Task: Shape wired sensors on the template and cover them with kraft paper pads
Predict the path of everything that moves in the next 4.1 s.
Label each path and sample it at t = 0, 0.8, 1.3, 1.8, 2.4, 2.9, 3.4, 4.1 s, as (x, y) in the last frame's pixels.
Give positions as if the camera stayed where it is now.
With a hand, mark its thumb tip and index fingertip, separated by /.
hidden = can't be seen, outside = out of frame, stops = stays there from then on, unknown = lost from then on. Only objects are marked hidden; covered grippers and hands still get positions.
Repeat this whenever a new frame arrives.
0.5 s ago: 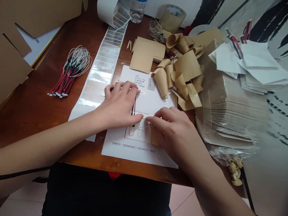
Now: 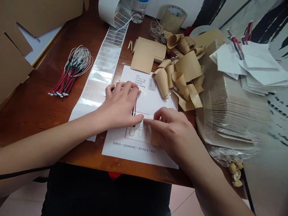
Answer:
left hand: (141, 115)/(139, 96) (144, 115)/(139, 96) (144, 115)/(140, 96) (143, 116)/(140, 96) (143, 116)/(141, 97) (147, 117)/(140, 96) (145, 122)/(139, 96) (146, 122)/(139, 96)
right hand: (157, 122)/(146, 126) (159, 122)/(155, 130) (154, 132)/(153, 139) (152, 136)/(157, 152) (149, 137)/(155, 152) (148, 139)/(152, 151) (153, 141)/(153, 156) (149, 143)/(146, 158)

